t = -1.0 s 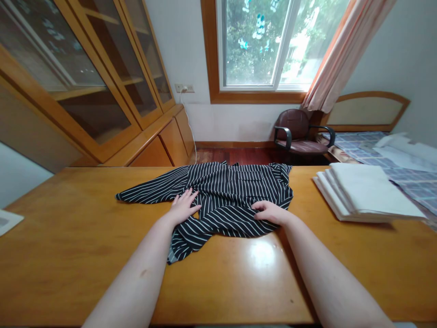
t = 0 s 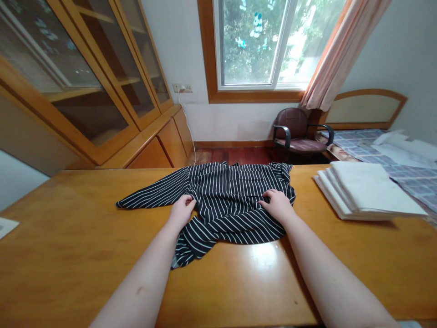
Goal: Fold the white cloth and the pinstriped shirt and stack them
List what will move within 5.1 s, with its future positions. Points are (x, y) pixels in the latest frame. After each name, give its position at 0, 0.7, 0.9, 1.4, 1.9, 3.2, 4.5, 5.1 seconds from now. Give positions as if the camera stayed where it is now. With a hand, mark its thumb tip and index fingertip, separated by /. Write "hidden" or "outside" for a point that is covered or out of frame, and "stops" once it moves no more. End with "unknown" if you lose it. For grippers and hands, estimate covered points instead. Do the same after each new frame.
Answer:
black pinstriped shirt: (227, 203) (227, 205) (227, 206) (227, 209) (226, 209) (226, 215) (227, 218) (229, 221)
left hand: (195, 201)/(195, 201) (195, 216)/(201, 208) (193, 220)/(196, 215) (195, 227)/(201, 216) (191, 213)/(192, 213) (178, 201)/(172, 193) (196, 203)/(192, 190) unknown
right hand: (260, 200)/(263, 198) (256, 199)/(262, 196) (258, 199)/(262, 197) (249, 217)/(247, 213) (258, 216)/(255, 216) (252, 210)/(256, 189) (250, 208)/(255, 190) (263, 245)/(262, 235)

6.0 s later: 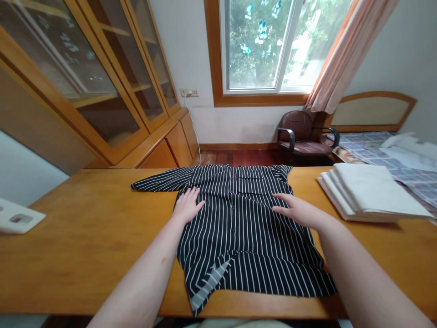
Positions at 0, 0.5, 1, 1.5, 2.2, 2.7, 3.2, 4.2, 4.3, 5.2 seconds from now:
right hand: (273, 207)/(273, 196) (268, 199)/(271, 186) stops

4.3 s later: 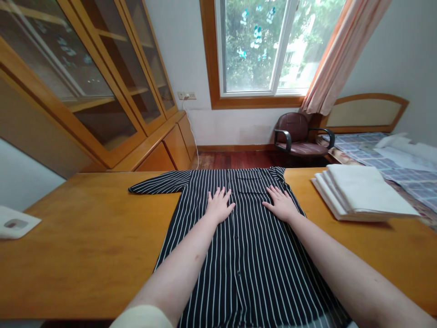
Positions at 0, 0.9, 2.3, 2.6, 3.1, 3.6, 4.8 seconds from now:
black pinstriped shirt: (236, 228) hidden (236, 233) (236, 234) (235, 237) hidden (234, 245)

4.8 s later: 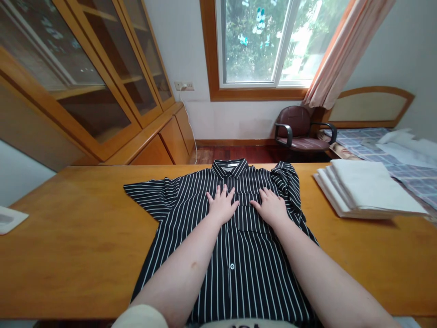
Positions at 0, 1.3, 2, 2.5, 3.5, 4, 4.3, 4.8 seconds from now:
left hand: (239, 201)/(234, 188) (238, 201)/(234, 190) (233, 197)/(235, 197) (238, 198)/(238, 194) (232, 194)/(230, 179) (233, 197)/(232, 183) (231, 197)/(235, 191) (234, 197)/(237, 190)
right hand: (253, 198)/(260, 189) (276, 191)/(273, 191) (271, 189)/(266, 190) (284, 183)/(277, 182) (285, 192)/(290, 196) (293, 186)/(293, 191) (292, 194)/(291, 186) (298, 205)/(298, 205)

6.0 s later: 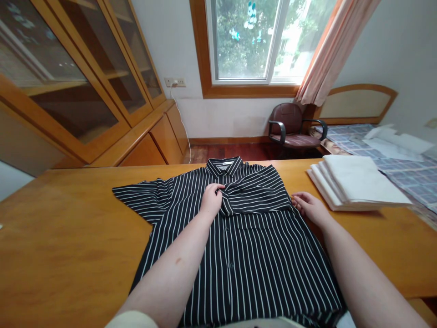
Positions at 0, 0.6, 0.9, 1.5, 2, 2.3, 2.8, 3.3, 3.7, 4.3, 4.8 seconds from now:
left hand: (218, 191)/(225, 188) (222, 193)/(225, 187) (238, 202)/(238, 190) (240, 209)/(238, 191) (240, 208)/(237, 191) (240, 209)/(233, 186) (202, 181)/(205, 172) (150, 201)/(138, 201) (153, 188)/(151, 186) (185, 197)/(186, 193) (192, 209)/(194, 189)
right hand: (293, 197)/(291, 198) (293, 199)/(294, 197) (275, 192)/(272, 180) (262, 181)/(269, 173) (259, 178)/(264, 170) (259, 178)/(268, 166) (226, 201)/(227, 188) (224, 201)/(227, 188) unknown

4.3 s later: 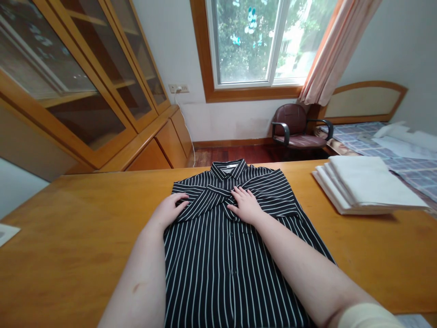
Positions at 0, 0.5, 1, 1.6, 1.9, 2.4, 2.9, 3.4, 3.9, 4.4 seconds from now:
left hand: (189, 201)/(190, 197) (195, 212)/(197, 193) (198, 217)/(200, 198) (191, 201)/(195, 193) (177, 197)/(177, 192) (173, 197)/(177, 193) (173, 201)/(172, 198) (172, 199)/(171, 195) (201, 211)/(194, 192) (197, 198)/(186, 188)

